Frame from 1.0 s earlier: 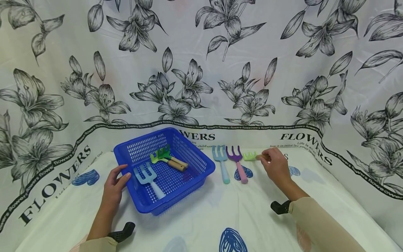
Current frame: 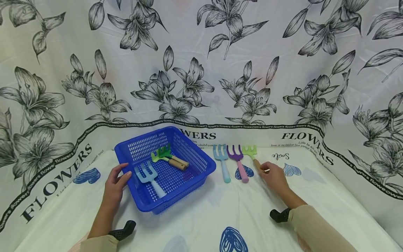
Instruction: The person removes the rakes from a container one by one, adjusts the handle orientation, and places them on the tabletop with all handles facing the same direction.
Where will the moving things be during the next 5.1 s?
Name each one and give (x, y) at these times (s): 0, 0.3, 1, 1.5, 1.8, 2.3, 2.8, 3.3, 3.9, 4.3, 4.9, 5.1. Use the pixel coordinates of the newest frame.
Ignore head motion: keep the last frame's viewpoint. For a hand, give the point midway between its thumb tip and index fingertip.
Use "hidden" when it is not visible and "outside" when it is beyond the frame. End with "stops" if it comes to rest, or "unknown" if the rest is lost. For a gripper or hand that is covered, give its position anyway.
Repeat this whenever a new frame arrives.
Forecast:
right hand: (257, 172) (256, 173) (256, 171) (250, 160) (243, 159) (228, 158) (207, 163) (196, 164) (190, 158) (183, 155) (179, 154) (178, 155)

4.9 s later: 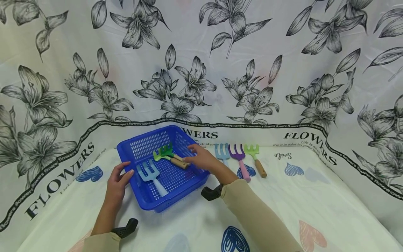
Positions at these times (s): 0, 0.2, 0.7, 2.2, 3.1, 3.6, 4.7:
right hand: (180, 154) (179, 154) (178, 155) (172, 167) (174, 171) (172, 176) (174, 160)

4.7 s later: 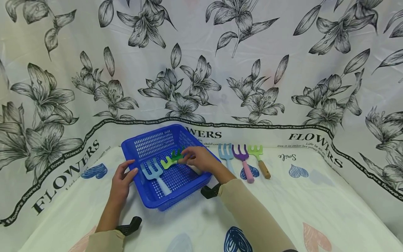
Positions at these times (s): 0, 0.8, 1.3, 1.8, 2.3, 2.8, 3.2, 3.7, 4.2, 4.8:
light green rake with wooden handle: (175, 162) (177, 162) (178, 162) (177, 156) (182, 155) (192, 155) (209, 154) (225, 153) (243, 153) (263, 154)
right hand: (178, 159) (182, 154) (185, 150) (188, 147) (196, 151) (209, 153) (228, 152) (244, 153) (258, 154) (270, 157)

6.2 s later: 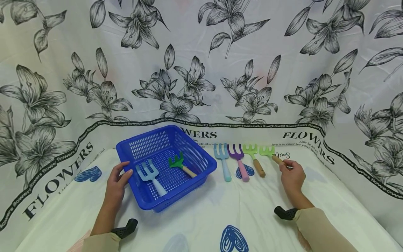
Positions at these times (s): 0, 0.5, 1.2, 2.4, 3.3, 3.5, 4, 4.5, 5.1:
right hand: (280, 163) (280, 166) (279, 170) (256, 149) (215, 156) (211, 157) (200, 157) (185, 162) (178, 165)

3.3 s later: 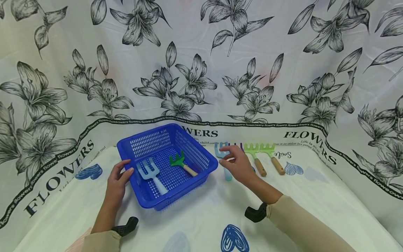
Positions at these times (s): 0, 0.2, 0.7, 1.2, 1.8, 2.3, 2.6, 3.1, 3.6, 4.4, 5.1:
right hand: (216, 155) (213, 156) (202, 156) (186, 161) (179, 163) (177, 164) (176, 165) (175, 171) (173, 166) (177, 155) (181, 154)

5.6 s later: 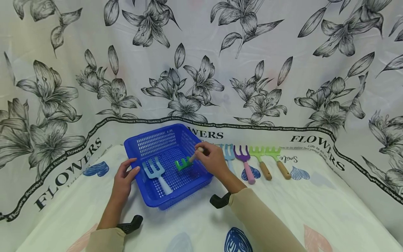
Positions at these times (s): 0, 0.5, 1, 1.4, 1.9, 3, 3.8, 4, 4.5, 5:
dark green rake with pale wooden handle: (190, 160) (192, 159) (202, 158) (210, 156) (219, 159) (251, 154) (273, 153) (277, 154) (287, 158) (297, 160)
right hand: (191, 150) (197, 152) (209, 152) (220, 148) (232, 147) (262, 148) (283, 153) (286, 154) (296, 157) (306, 161)

